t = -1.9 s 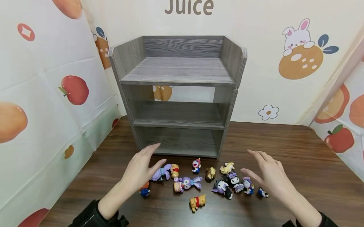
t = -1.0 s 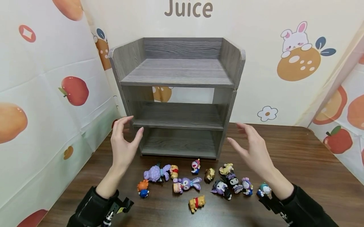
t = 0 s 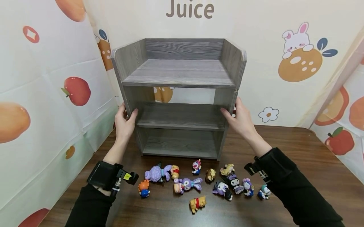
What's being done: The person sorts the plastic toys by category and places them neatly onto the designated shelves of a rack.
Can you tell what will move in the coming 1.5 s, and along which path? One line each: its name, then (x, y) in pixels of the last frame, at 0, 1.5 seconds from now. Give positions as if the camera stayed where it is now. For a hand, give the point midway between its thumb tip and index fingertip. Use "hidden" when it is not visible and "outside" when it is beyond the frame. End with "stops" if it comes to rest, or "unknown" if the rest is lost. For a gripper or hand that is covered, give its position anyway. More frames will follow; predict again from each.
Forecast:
gray wooden shelf rack: (179, 102) (194, 103)
left hand: (132, 105) (145, 106)
right hand: (227, 102) (241, 106)

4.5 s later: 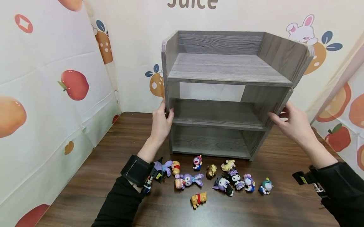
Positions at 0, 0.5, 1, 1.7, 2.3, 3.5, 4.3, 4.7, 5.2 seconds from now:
Doraemon figure with teal hat: (266, 187) (266, 187) (266, 187) (266, 187) (265, 186) (273, 174) (277, 134) (279, 113) (287, 76)
right hand: (274, 107) (277, 130) (261, 162) (266, 182) (269, 187) (275, 174) (275, 139) (276, 115) (284, 76)

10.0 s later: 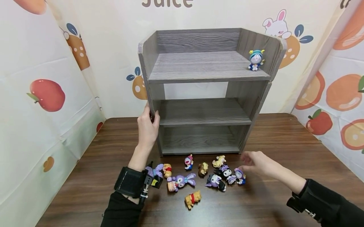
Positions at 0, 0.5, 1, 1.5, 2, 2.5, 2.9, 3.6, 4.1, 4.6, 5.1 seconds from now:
Doraemon figure with purple hat: (240, 176) (240, 177) (241, 176) (240, 170) (239, 156) (236, 140) (233, 119) (234, 68) (232, 60) (227, 61) (226, 60)
right hand: (241, 167) (238, 172) (238, 175) (238, 171) (238, 157) (236, 140) (233, 119) (235, 66) (232, 56) (227, 56) (226, 55)

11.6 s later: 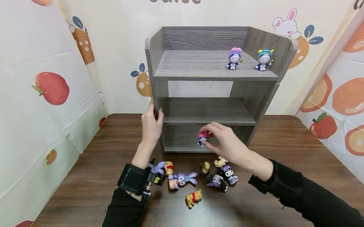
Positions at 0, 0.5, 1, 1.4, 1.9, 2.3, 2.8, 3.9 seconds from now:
Doraemon figure with pink-red hat: (204, 139) (210, 121) (214, 83) (216, 61) (212, 56) (210, 58) stops
right hand: (201, 139) (209, 122) (212, 81) (215, 56) (211, 50) (208, 52) (206, 54) (214, 42)

